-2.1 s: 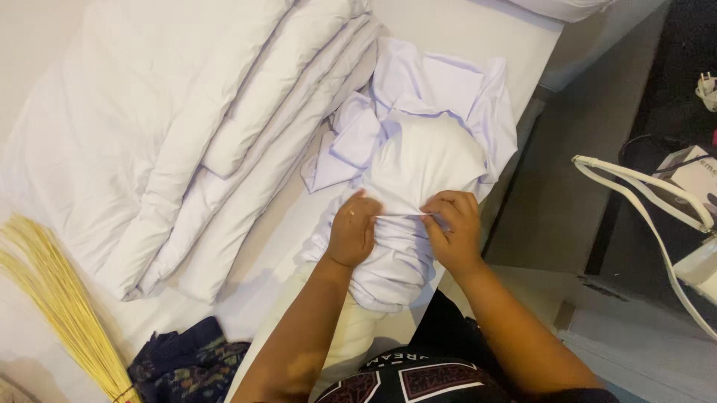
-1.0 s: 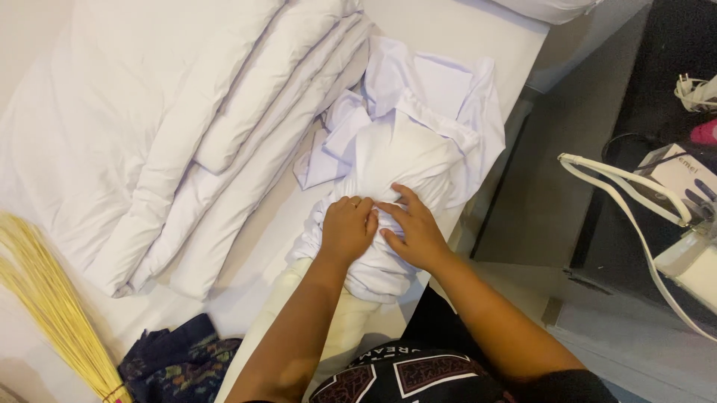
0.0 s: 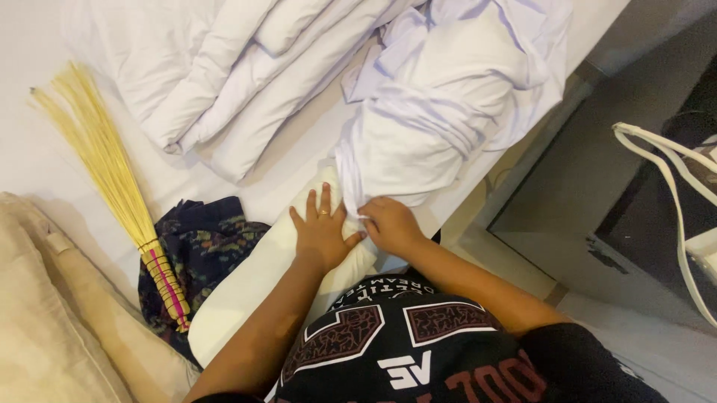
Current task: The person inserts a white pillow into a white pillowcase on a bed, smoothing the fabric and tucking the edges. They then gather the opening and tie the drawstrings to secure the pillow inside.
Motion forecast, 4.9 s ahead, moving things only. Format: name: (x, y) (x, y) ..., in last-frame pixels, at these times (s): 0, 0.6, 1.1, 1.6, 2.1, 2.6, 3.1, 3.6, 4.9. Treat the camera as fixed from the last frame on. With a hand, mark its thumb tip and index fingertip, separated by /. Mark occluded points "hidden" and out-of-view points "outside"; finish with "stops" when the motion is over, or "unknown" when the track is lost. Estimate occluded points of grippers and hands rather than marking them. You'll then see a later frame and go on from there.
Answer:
cream bolster pillow: (297, 229) (278, 275) (272, 276) (292, 261) (295, 268) (309, 263) (319, 218) (306, 254) (265, 222)
white bolster pillowcase: (431, 112) (438, 120) (429, 121) (445, 100) (449, 112) (453, 117) (466, 88) (473, 94) (421, 73)
left hand: (363, 234)/(344, 201) (376, 259)/(364, 220) (321, 237)/(307, 202) (382, 248)/(364, 198) (395, 273)/(390, 233) (308, 210)/(307, 214) (359, 231)/(355, 227) (375, 245)/(361, 206) (326, 222)/(326, 220)
right hand: (366, 222)/(363, 217) (350, 196)/(343, 186) (415, 171)/(389, 151) (380, 168)/(372, 140) (352, 189)/(358, 158) (378, 140)/(378, 141) (403, 156)/(422, 136) (374, 199)/(378, 194) (394, 170)/(391, 157)

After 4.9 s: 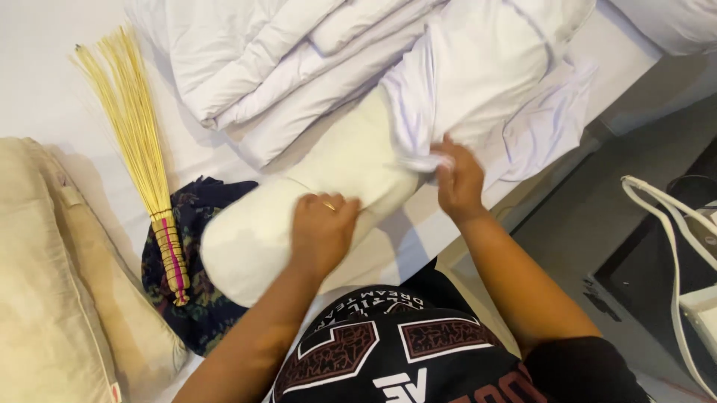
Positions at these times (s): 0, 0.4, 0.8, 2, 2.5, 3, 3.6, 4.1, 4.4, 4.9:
cream bolster pillow: (325, 185) (349, 193) (353, 199) (310, 261) (343, 231) (348, 196) (351, 194) (343, 209) (342, 209) (325, 241)
white bolster pillowcase: (476, 73) (488, 81) (484, 83) (470, 129) (481, 121) (502, 118) (527, 104) (530, 113) (537, 112) (515, 133)
left hand: (358, 208)/(358, 206) (366, 220)/(364, 180) (376, 228)/(370, 191) (395, 260)/(403, 242) (335, 251)/(315, 201) (366, 258)/(374, 243) (408, 221)/(410, 183) (411, 236)/(414, 211) (410, 240)/(418, 211) (404, 246)/(411, 228)
right hand: (436, 162)/(430, 152) (401, 145)/(410, 121) (409, 133)/(412, 133) (324, 208)/(328, 213) (383, 128)/(374, 132) (424, 211)/(434, 213) (433, 144)/(434, 143) (399, 143)/(404, 144) (408, 136)/(410, 137) (348, 181)/(338, 181)

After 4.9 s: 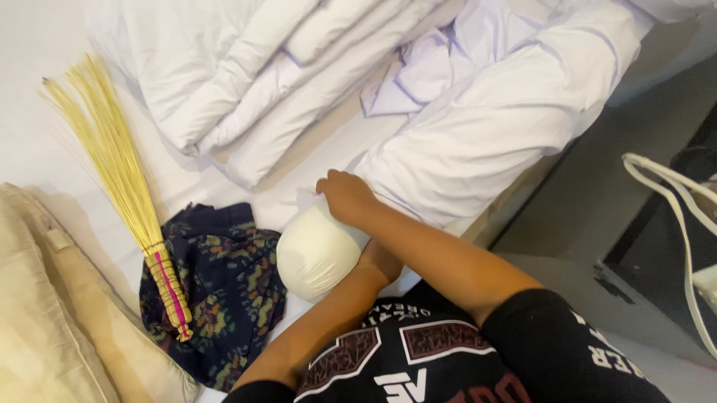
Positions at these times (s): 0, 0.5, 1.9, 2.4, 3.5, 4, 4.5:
cream bolster pillow: (317, 252) (338, 211) (340, 212) (359, 209) (355, 248) (357, 240) (331, 254)
white bolster pillowcase: (499, 123) (486, 104) (460, 85) (433, 77) (431, 87) (444, 96) (417, 120)
left hand: (398, 248)/(404, 229) (327, 265)/(332, 234) (308, 239)/(302, 206) (350, 246)/(358, 215) (320, 224)/(321, 210) (370, 284)/(377, 253) (364, 279)/(370, 275)
right hand: (333, 191)/(323, 191) (412, 211)/(414, 201) (403, 184)/(402, 188) (404, 169)/(407, 152) (432, 187)/(429, 186) (367, 198)/(372, 176) (353, 247)/(354, 240)

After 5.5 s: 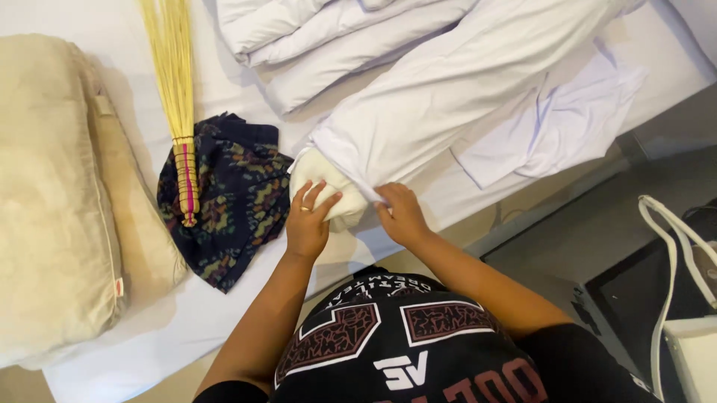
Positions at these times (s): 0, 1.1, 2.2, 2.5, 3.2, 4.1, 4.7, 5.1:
cream bolster pillow: (327, 185) (290, 210) (293, 248) (269, 246) (283, 296) (228, 347) (258, 307) (278, 296)
white bolster pillowcase: (454, 90) (423, 130) (367, 140) (371, 162) (345, 167) (290, 226) (320, 187) (339, 174)
left hand: (329, 210)/(342, 195) (327, 257)/(331, 237) (300, 290)/(309, 272) (299, 285)/(306, 268) (282, 260)/(277, 256) (184, 284)/(186, 290) (214, 252)/(217, 257) (226, 292)/(230, 276)
right hand: (376, 205)/(373, 193) (311, 254)/(305, 248) (332, 230)/(334, 222) (308, 282)/(307, 274) (326, 267)/(320, 268) (325, 329)/(322, 334) (338, 313)/(334, 317) (332, 338)/(344, 314)

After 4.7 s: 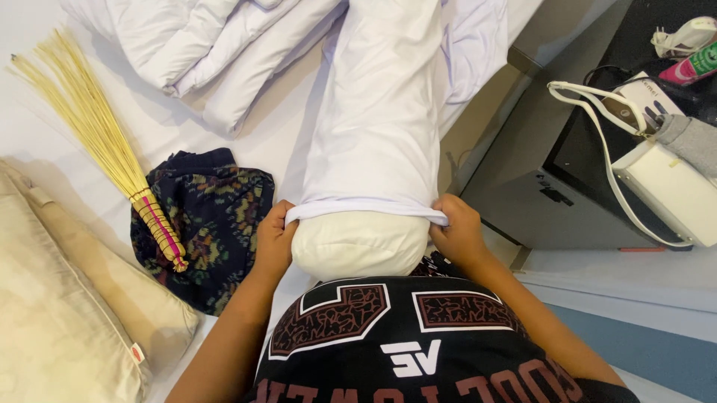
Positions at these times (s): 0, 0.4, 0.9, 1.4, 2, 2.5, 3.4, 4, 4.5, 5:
cream bolster pillow: (361, 244) (363, 243) (398, 78) (404, 108) (367, 71) (327, 77) (330, 114) (357, 79) (368, 77) (374, 129)
white bolster pillowcase: (379, 106) (378, 105) (553, 69) outside (323, 4) outside (349, 30) (502, 19) outside (377, 22)
left hand: (297, 217)/(301, 221) (316, 259)/(311, 246) (271, 87)/(242, 40) (319, 30)/(320, 23) (267, 136)/(249, 90) (360, 153)/(342, 98) (354, 156)/(354, 119) (386, 128)/(393, 93) (398, 134)/(384, 95) (391, 164)/(399, 124)
right hand: (432, 214)/(433, 216) (426, 257)/(427, 231) (542, 93)/(574, 20) (361, 165)/(346, 105) (342, 98)/(324, 82) (321, 101)/(343, 16) (384, 67)/(376, 72) (400, 87)/(401, 73) (380, 34)/(398, 25) (425, 108)/(428, 102)

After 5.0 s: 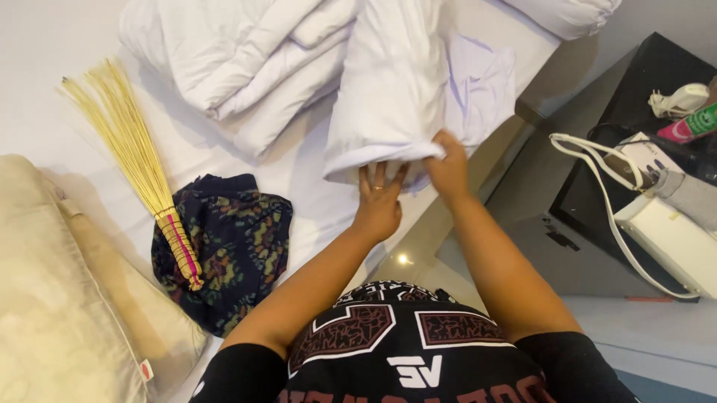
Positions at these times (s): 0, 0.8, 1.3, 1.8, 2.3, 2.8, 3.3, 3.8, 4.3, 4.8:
cream bolster pillow: (381, 171) (386, 213) (392, 253) (398, 146) outside outside (336, 152) (289, 220) (302, 219) (311, 219)
white bolster pillowcase: (390, 78) (402, 142) (402, 140) (384, 29) outside (369, 15) (356, 67) (350, 101) (356, 113) (367, 85)
left hand: (396, 204)/(405, 168) (349, 197)/(346, 173) (306, 224)/(299, 212) (223, 74)/(252, 29) outside (361, 37)/(368, 13) (275, 186)/(269, 179) (274, 221)/(272, 179) (271, 250)/(252, 232) (329, 224)/(314, 212)
right hand: (430, 156)/(433, 151) (419, 245)/(426, 246) (488, 247)/(506, 233) (583, 53)/(572, 33) outside outside (368, 210)/(348, 188) (385, 154)/(384, 138) (387, 97)/(399, 82) (346, 99)/(351, 75)

